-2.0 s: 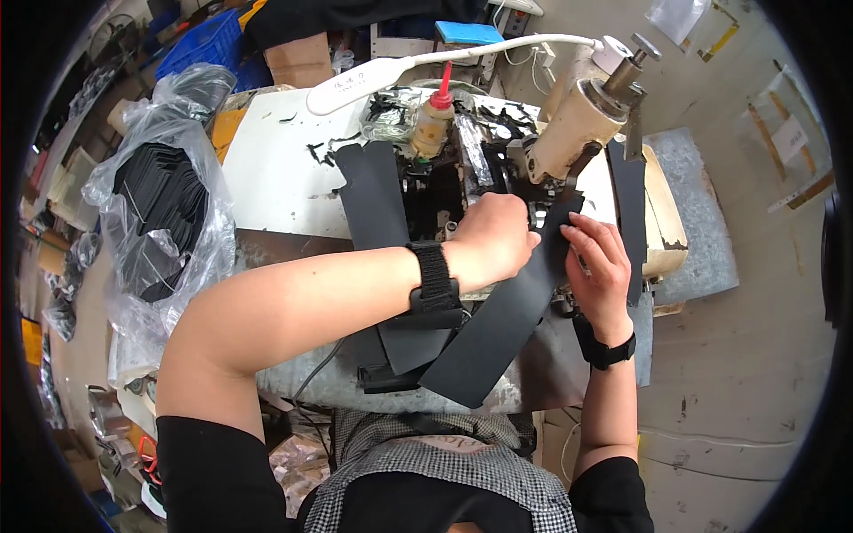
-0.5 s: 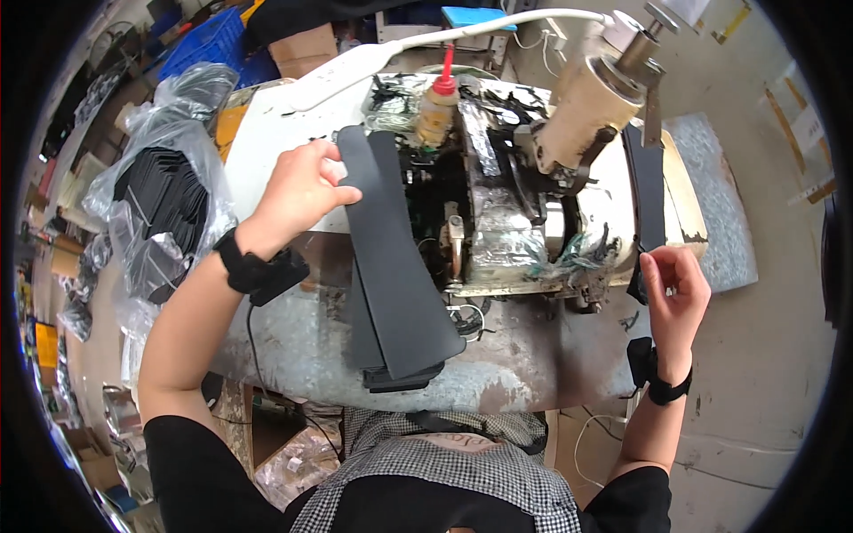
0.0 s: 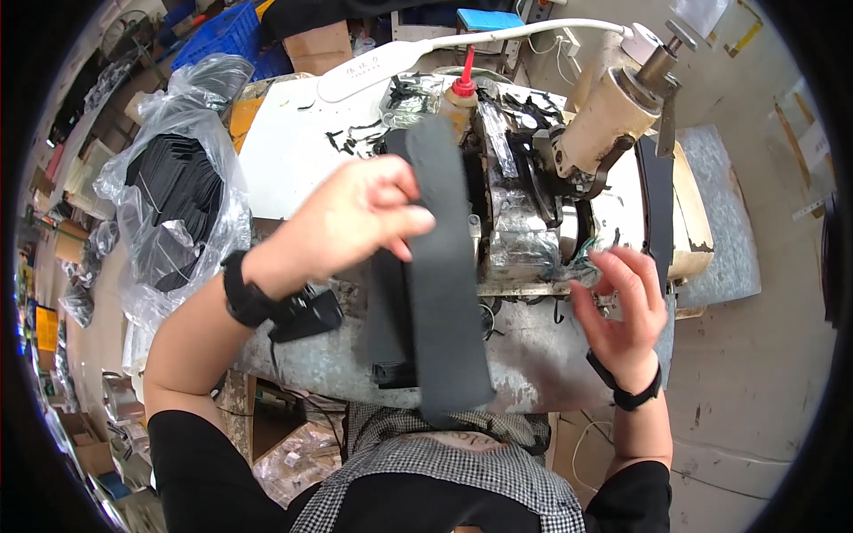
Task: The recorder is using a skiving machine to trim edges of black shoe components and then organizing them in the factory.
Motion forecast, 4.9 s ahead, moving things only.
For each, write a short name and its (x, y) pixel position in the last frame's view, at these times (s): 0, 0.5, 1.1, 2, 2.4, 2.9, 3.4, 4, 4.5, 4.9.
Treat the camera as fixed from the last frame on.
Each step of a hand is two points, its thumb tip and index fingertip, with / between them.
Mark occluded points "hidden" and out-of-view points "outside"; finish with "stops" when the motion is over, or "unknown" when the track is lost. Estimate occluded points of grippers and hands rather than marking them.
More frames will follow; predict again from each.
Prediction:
black leather shoe piece: (444, 266) (520, 341) (514, 355) (494, 260) (504, 290) (572, 319) (665, 219) (657, 211) stops
black leather shoe piece: hidden hidden hidden hidden hidden hidden (405, 264) (413, 266) (489, 339) (526, 359)
black leather shoe piece: hidden hidden hidden hidden hidden hidden hidden hidden (396, 274) (401, 293)
left hand: (428, 218)/(419, 209) (527, 289)/(514, 302) (571, 272)/(551, 282) (530, 212)/(528, 210) (533, 223)/(524, 221) (555, 244)/(539, 259) (381, 213)/(363, 145) (385, 173)/(400, 149) (383, 175)/(389, 142) (469, 316)/(476, 296)
right hand: (580, 282)/(595, 259) (550, 299)/(546, 272) (589, 291)/(595, 273) (553, 260)/(556, 246) (573, 257)/(572, 243) (620, 251)/(616, 234) (676, 257)/(678, 260) (491, 390)/(516, 342) (548, 390)/(537, 372) (622, 414)/(612, 406)

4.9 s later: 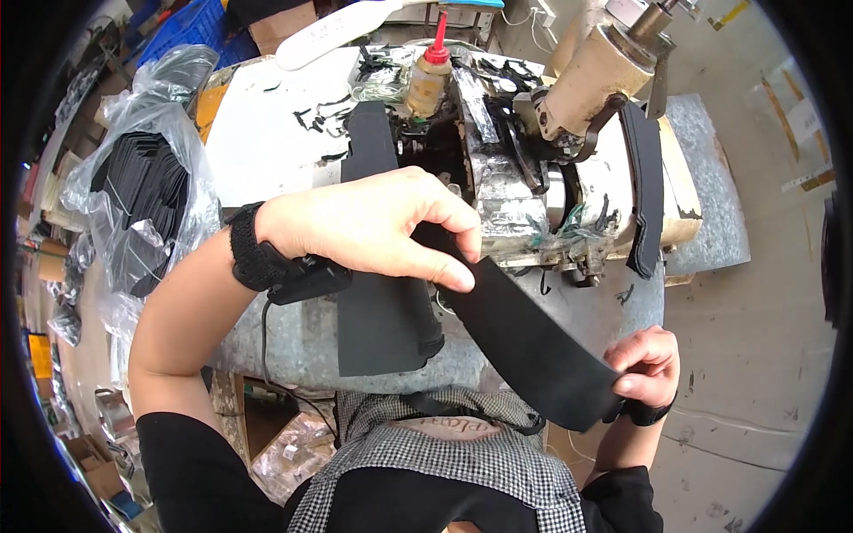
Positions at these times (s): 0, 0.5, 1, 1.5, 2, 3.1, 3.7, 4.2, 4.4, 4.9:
black leather shoe piece: (522, 333) (578, 298) (606, 242) (631, 285) (696, 242) (672, 159) stops
small bundle of black leather pieces: hidden hidden hidden hidden hidden (644, 175) (640, 163) (670, 165) (676, 155) (646, 169)
black leather shoe piece: (377, 282) (377, 282) (377, 282) (377, 282) (377, 282) (373, 243) (372, 244) (394, 243) stops
left hand: (458, 290)/(463, 268) (513, 217)/(516, 205) (517, 181)/(517, 169) (522, 201)/(521, 200) (495, 174)/(494, 170) (350, 162)/(357, 110) (348, 164)/(356, 110) (339, 167)/(349, 109) (375, 176)/(390, 120) (529, 309)/(553, 279)
right hand: (623, 387)/(613, 379) (561, 302)/(567, 275) (587, 228)/(579, 213) (632, 272)/(620, 264) (687, 243)/(684, 231) (635, 234)/(667, 202) (631, 215)/(647, 200) (690, 200)/(687, 195) (704, 207)/(703, 197) (650, 215)/(664, 215)

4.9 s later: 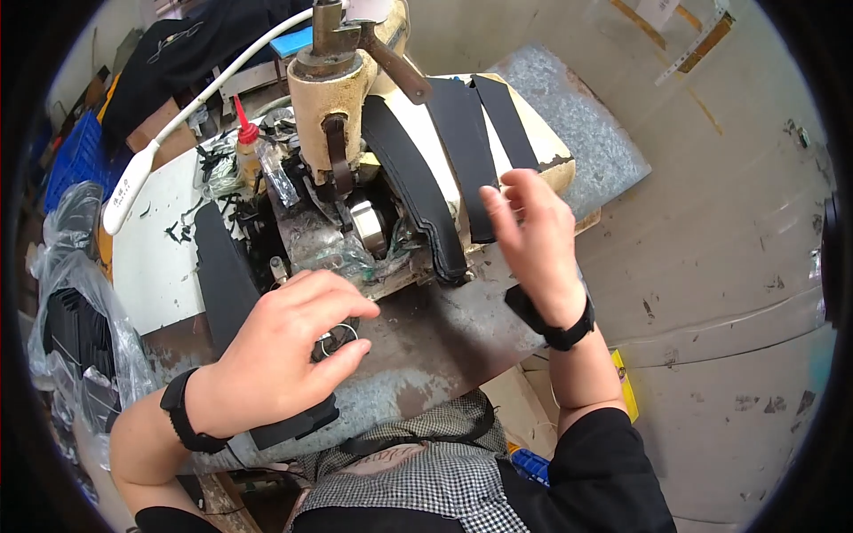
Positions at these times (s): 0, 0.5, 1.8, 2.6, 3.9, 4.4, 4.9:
small bundle of black leather pieces: (465, 147) (511, 118) (529, 119) (478, 151) stops
black leather shoe piece: (227, 280) (227, 280) (227, 280) (227, 280) (251, 320) (268, 287) (344, 353)
left hand: (359, 348)/(370, 313) (432, 249)/(457, 210) (345, 339)/(361, 283) (178, 357)/(169, 324) (213, 274)/(204, 272) (271, 297)/(262, 280) (307, 313)/(296, 294)
right hand: (486, 191)/(507, 182) (530, 153)/(527, 131) (527, 125)/(545, 85) (465, 167)/(489, 128) (365, 335)/(351, 315) (326, 348)/(294, 290) (414, 331)/(371, 261)

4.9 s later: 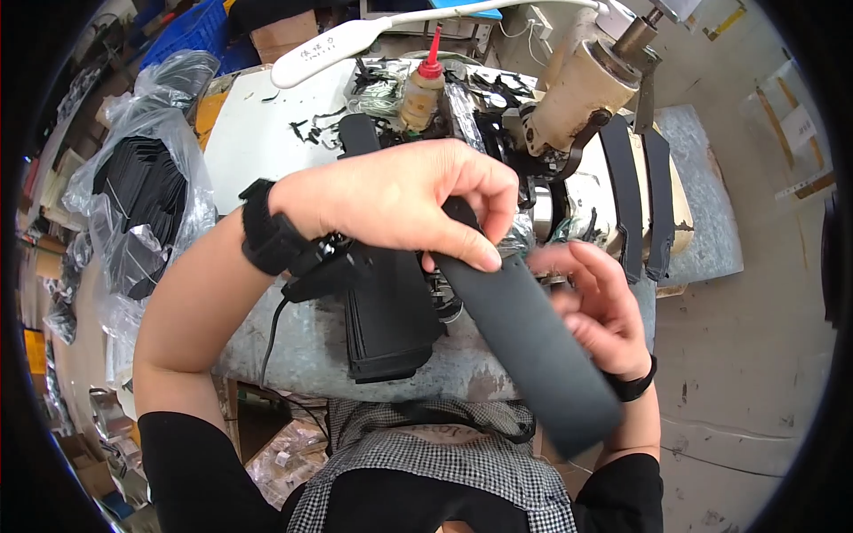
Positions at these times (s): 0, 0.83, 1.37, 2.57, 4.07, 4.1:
black leather shoe piece: (517, 324) (598, 237) (581, 323) (660, 197) stops
black leather shoe piece: (384, 273) (384, 273) (384, 273) (384, 273) (375, 240) (375, 240)
left hand: (492, 272)/(484, 248) (504, 215)/(500, 209) (505, 216)/(499, 213) (339, 188)/(349, 129) (361, 137)/(361, 109) (358, 134)/(359, 109)
right hand: (570, 325)/(560, 248) (584, 231)/(570, 220) (575, 314)/(578, 295) (668, 202)/(667, 198) (391, 301)/(390, 263) (392, 303)/(388, 259)

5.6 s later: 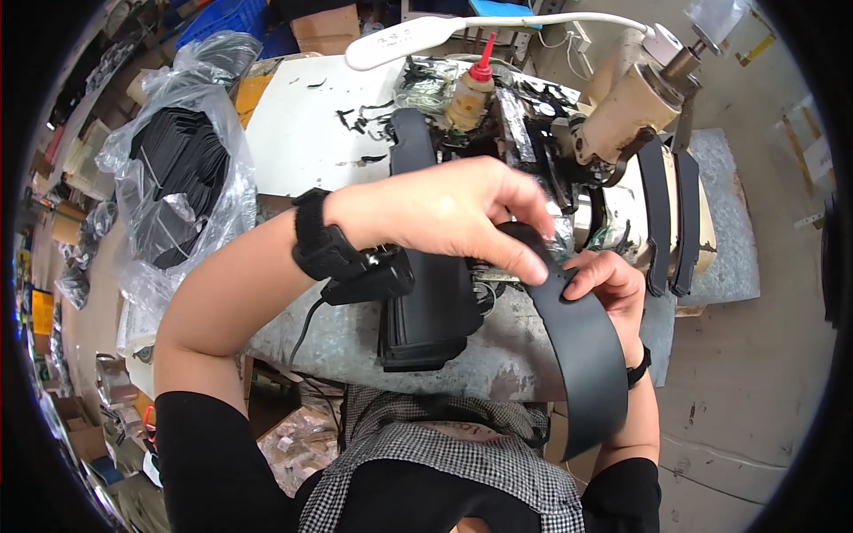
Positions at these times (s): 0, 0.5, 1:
black leather shoe piece: (581, 333) (587, 299) (633, 246)
left hand: (533, 285)/(553, 239) (536, 228)/(538, 221) (549, 224)/(544, 218)
right hand: (559, 314)/(563, 296) (589, 300)/(591, 285) (650, 228)/(625, 217)

